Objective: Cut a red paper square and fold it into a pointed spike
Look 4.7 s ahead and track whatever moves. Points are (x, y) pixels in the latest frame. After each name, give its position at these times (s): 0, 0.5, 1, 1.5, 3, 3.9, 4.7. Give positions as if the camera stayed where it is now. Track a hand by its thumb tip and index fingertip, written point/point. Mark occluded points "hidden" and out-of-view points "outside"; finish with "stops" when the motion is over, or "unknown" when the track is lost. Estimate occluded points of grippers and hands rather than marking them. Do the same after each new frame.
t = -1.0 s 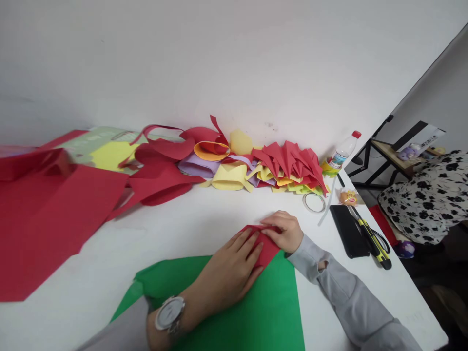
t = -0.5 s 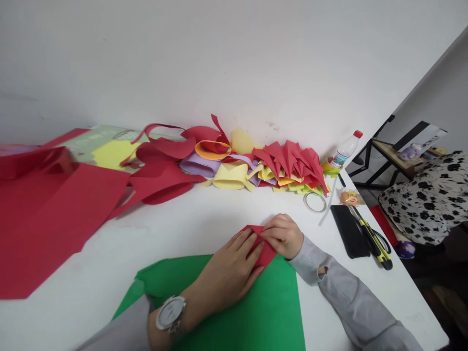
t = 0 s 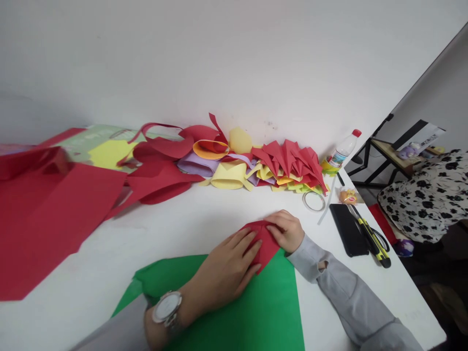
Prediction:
right hand: (269, 224)/(260, 223) (270, 223)/(260, 214) (266, 233)/(256, 235) (264, 239)/(254, 240) (274, 230)/(265, 229) (274, 222)/(270, 221) (274, 221)/(271, 222)

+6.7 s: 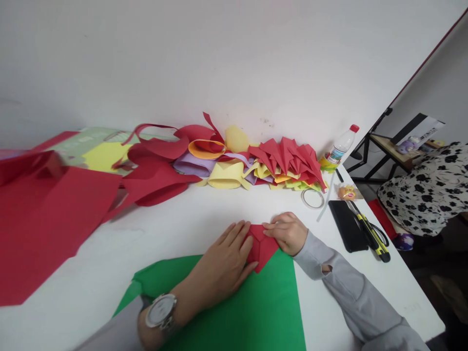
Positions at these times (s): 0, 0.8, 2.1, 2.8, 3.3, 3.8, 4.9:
left hand: (255, 261)/(255, 239) (256, 261)/(259, 236) (256, 261)/(262, 235) (257, 262)/(262, 234) (258, 264)/(262, 235) (253, 266)/(257, 235) (258, 250)/(257, 244)
right hand: (271, 233)/(260, 234) (275, 227)/(271, 223) (269, 232)/(261, 226) (263, 234)/(266, 227) (264, 234)/(263, 227) (274, 227)/(270, 230) (265, 219)/(265, 212)

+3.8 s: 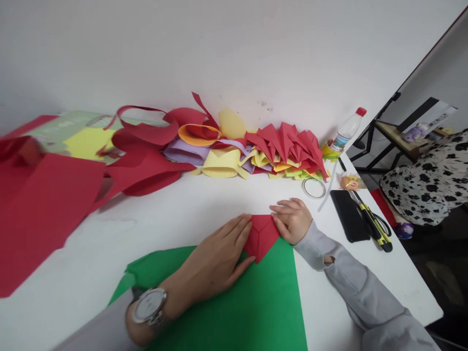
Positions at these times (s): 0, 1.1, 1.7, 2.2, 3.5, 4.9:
small folded red paper: (260, 236) (259, 230) (256, 229) (256, 231) (256, 230) (256, 220)
left hand: (251, 256)/(255, 225) (256, 241)/(255, 234) (253, 236)/(254, 212) (251, 238)/(254, 213) (242, 242)/(240, 238) (271, 260)/(269, 236)
right hand: (273, 218)/(269, 220) (264, 209)/(264, 202) (259, 218)/(257, 216) (259, 222)/(263, 219) (268, 243)/(266, 230) (261, 226)/(262, 214)

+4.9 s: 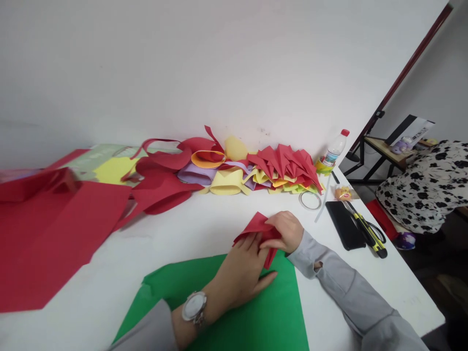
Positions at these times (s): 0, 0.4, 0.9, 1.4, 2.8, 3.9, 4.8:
small folded red paper: (258, 232) (254, 233) (254, 234) (259, 229) (267, 229) stops
left hand: (273, 270)/(271, 247) (280, 262)/(270, 253) (288, 249)/(284, 246) (284, 256)/(281, 250) (260, 240)/(261, 215) (270, 251)/(266, 220) (268, 253)/(268, 215)
right hand: (263, 236)/(264, 226) (267, 238)/(259, 236) (266, 249)/(257, 245) (264, 253)/(263, 255) (263, 237)/(259, 225) (267, 245)/(269, 237) (270, 243)/(265, 223)

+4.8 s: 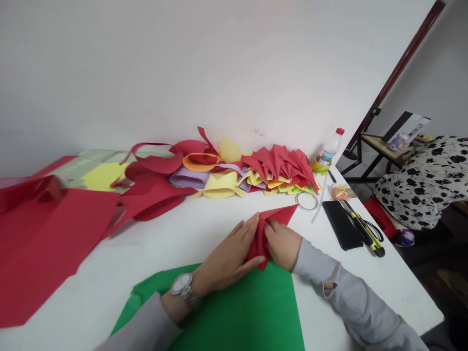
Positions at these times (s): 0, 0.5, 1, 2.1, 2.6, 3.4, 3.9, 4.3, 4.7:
small folded red paper: (264, 233) (257, 237) (256, 238) (258, 229) (261, 225) (257, 233) (254, 227) (250, 229) (250, 231)
left hand: (263, 257)/(263, 218) (250, 239)/(257, 221) (242, 228)/(248, 220) (246, 239)/(253, 222) (257, 246)/(260, 219) (251, 242)/(251, 226) (247, 235)/(250, 228) (240, 224)/(248, 219) (241, 229)/(250, 225)
right hand: (265, 246)/(260, 226) (257, 240)/(254, 227) (266, 232)/(260, 224) (255, 230)/(251, 223) (266, 228)/(260, 232) (267, 232)/(256, 235) (275, 217)/(264, 214) (262, 216)/(261, 203) (262, 220)/(259, 211)

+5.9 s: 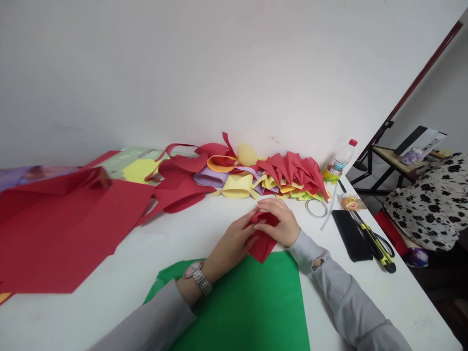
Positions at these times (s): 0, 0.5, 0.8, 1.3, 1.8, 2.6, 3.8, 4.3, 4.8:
left hand: (255, 233)/(267, 225) (257, 233)/(268, 224) (256, 233)/(268, 224) (254, 234)/(267, 223) (254, 234)/(267, 223) (254, 235)/(268, 223) (253, 234)/(265, 217) stops
right hand: (253, 226)/(254, 209) (253, 222)/(250, 219) (257, 222)/(250, 220) (262, 219)/(252, 221) (257, 221)/(252, 220) (257, 221)/(253, 223) (280, 223)/(276, 216) (274, 224)/(267, 213) (267, 222)/(262, 211)

